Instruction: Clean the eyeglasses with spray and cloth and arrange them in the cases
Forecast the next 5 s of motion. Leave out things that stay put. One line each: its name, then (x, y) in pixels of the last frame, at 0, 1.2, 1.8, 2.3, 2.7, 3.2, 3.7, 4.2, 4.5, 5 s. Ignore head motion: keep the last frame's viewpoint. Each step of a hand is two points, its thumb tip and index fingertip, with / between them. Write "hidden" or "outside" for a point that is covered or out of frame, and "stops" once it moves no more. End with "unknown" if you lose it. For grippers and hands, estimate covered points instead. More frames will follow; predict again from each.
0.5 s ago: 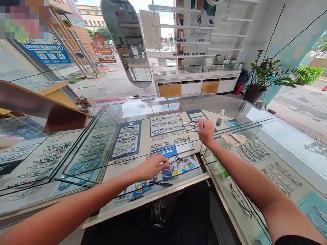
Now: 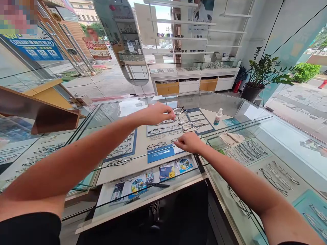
thin black round eyeglasses: (179, 114) (184, 106) (184, 105) (181, 106) stops
thin dark metal eyeglasses: (192, 126) (192, 126) (192, 126) (192, 126) (194, 122) (191, 112) (187, 116) stops
left hand: (176, 116)/(172, 121) (184, 107)/(181, 110) (185, 106)/(182, 110) (195, 120)/(189, 118) (193, 124)/(187, 124) (191, 114)/(188, 112) (181, 171)/(178, 175) (180, 140)/(179, 137) (182, 140)/(179, 138) (178, 139)/(178, 140)
right hand: (174, 143)/(182, 148) (175, 140)/(182, 145) (175, 139)/(182, 146) (175, 139)/(181, 145) (176, 139)/(182, 146) (178, 137)/(185, 143) (187, 127)/(193, 135) stops

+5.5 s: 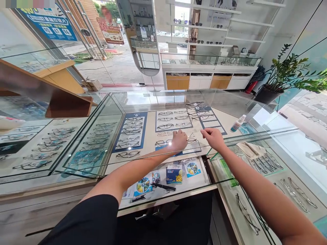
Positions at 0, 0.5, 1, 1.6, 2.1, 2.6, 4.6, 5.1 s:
brown-framed eyeglasses: (189, 140) (183, 183) (175, 135) (182, 120) (181, 120) (179, 122) stops
left hand: (185, 141)/(186, 142) (178, 185)/(176, 185) (178, 133)/(175, 134) (181, 123)/(176, 122) (186, 120)/(176, 120) (185, 110)/(177, 112) (133, 108)/(133, 115) (132, 106)/(133, 115)

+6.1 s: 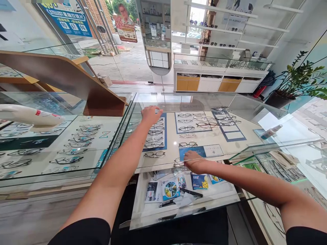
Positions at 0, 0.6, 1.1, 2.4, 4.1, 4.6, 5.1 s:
light thin-rimmed eyeglasses: (180, 162) (197, 106) (195, 110) (194, 110) (198, 112) stops
right hand: (186, 164)/(187, 165) (203, 108)/(201, 110) (200, 111)/(199, 113) (201, 112)/(199, 113) unknown

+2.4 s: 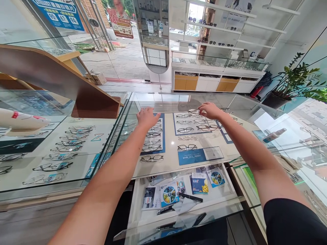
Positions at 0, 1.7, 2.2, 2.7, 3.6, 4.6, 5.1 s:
pale clear-framed eyeglasses: hidden hidden hidden (188, 128) (196, 99) (199, 107) (199, 107)
left hand: (159, 112)/(153, 109) (163, 115)/(153, 107) (162, 116)/(152, 108) (164, 115)/(153, 107) (165, 114)/(154, 106) (163, 118)/(157, 109) (110, 138)/(94, 130)

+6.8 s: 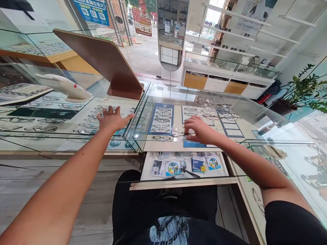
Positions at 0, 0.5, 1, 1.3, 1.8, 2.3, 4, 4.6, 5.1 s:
dark oval-framed eyeglasses: (181, 135) (183, 115) (184, 114) (184, 114) (187, 114) stops
dark wire-rimmed eyeglasses: hidden hidden hidden hidden hidden hidden hidden (190, 134) (197, 157)
left hand: (133, 113)/(118, 108) (134, 113)/(118, 108) (134, 113)/(119, 107) (133, 113)/(119, 107) (133, 112)/(118, 107) (136, 116)/(133, 118) unknown
right hand: (186, 138)/(185, 138) (186, 116)/(186, 116) (187, 115)/(186, 114) (189, 114)/(187, 112) (194, 116)/(194, 116) (219, 137)/(220, 135) (214, 144)/(217, 136) (214, 141)/(217, 134) (216, 141)/(218, 134)

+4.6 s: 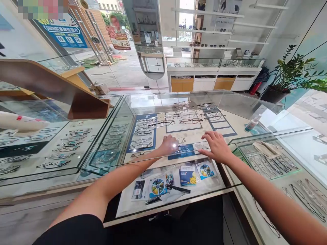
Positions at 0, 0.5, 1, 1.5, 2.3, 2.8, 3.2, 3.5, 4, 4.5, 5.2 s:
dark wire-rimmed eyeglasses: (175, 144) (177, 175) (174, 152) (163, 109) (164, 110) (165, 109) (165, 108) (164, 111) stops
left hand: (179, 148)/(177, 148) (172, 183)/(170, 182) (167, 168)/(164, 166) (164, 112)/(159, 110) (164, 112)/(162, 114) (165, 112)/(162, 113) (165, 105)/(163, 104) (170, 105)/(165, 106) (171, 104)/(165, 104) (140, 118)/(133, 107) (139, 123)/(133, 114)
right hand: (198, 149)/(201, 140) (200, 148)/(202, 139) (200, 149)/(202, 139) (200, 148)/(202, 139) (199, 149)/(202, 139) (199, 149)/(202, 139) (199, 149)/(202, 139) (198, 149)/(202, 139) (198, 149)/(201, 139) (180, 174)/(176, 167) (172, 127)/(172, 126)

